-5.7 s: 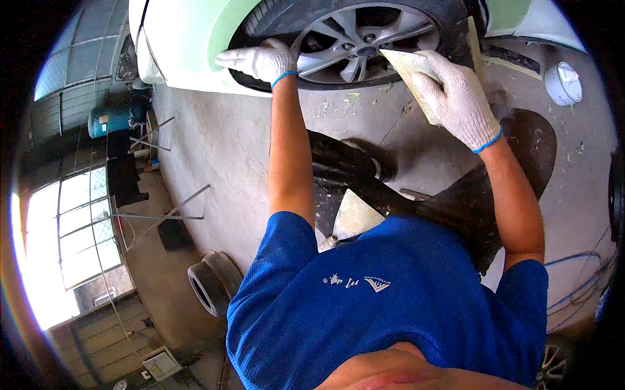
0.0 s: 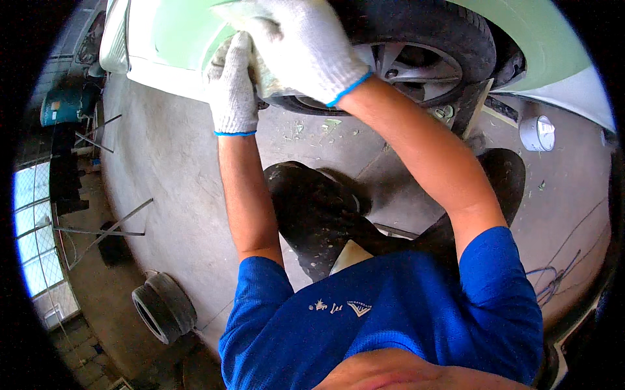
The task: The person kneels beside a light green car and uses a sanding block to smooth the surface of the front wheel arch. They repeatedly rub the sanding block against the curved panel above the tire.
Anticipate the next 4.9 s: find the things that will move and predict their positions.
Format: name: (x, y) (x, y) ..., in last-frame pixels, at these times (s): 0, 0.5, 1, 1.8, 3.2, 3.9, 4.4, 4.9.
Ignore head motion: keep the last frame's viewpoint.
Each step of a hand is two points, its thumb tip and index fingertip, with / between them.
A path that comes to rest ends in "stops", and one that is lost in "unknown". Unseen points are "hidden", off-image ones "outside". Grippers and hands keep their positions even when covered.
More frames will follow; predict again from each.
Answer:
flat yellowish sanding sheet: (259, 49) (362, 118) (447, 142) (523, 98) (478, 51) (432, 35) (320, 17) (474, 140)
left hand: (237, 41)/(247, 34) (236, 23)/(171, 32) (460, 32)/outside (490, 50)/(484, 56) (467, 19)/(451, 10) (413, 4)/(403, 1) (273, 27)/(266, 18) (479, 51)/(501, 17)
right hand: (230, 28)/(229, 18) (358, 116)/(347, 102) (448, 136)/(445, 132) (539, 90)/(530, 70) (500, 36)/(495, 19) (459, 11)/outside (334, 11)/outside (483, 126)/(483, 114)

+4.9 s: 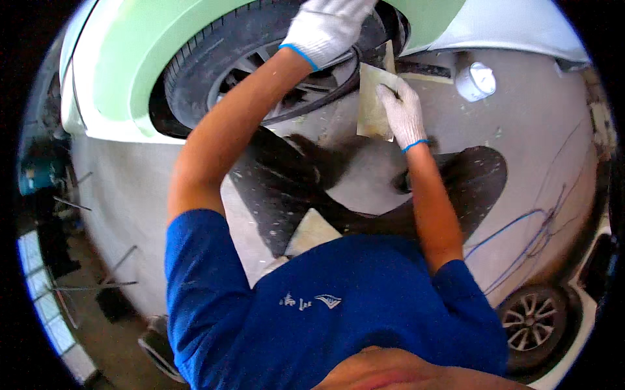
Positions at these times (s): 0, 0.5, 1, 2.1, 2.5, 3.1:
flat yellowish sanding sheet: (377, 101) (384, 33) (294, 15) (262, 25) (304, 42) (376, 8)
left hand: (349, 19)/outside (190, 43)/(149, 33) (192, 39)/(148, 36) stops
right hand: (381, 85)/(379, 75) (394, 27)/(397, 20) outside (258, 13)/(260, 2) (315, 33)/(318, 24) (381, 3)/(393, 1)

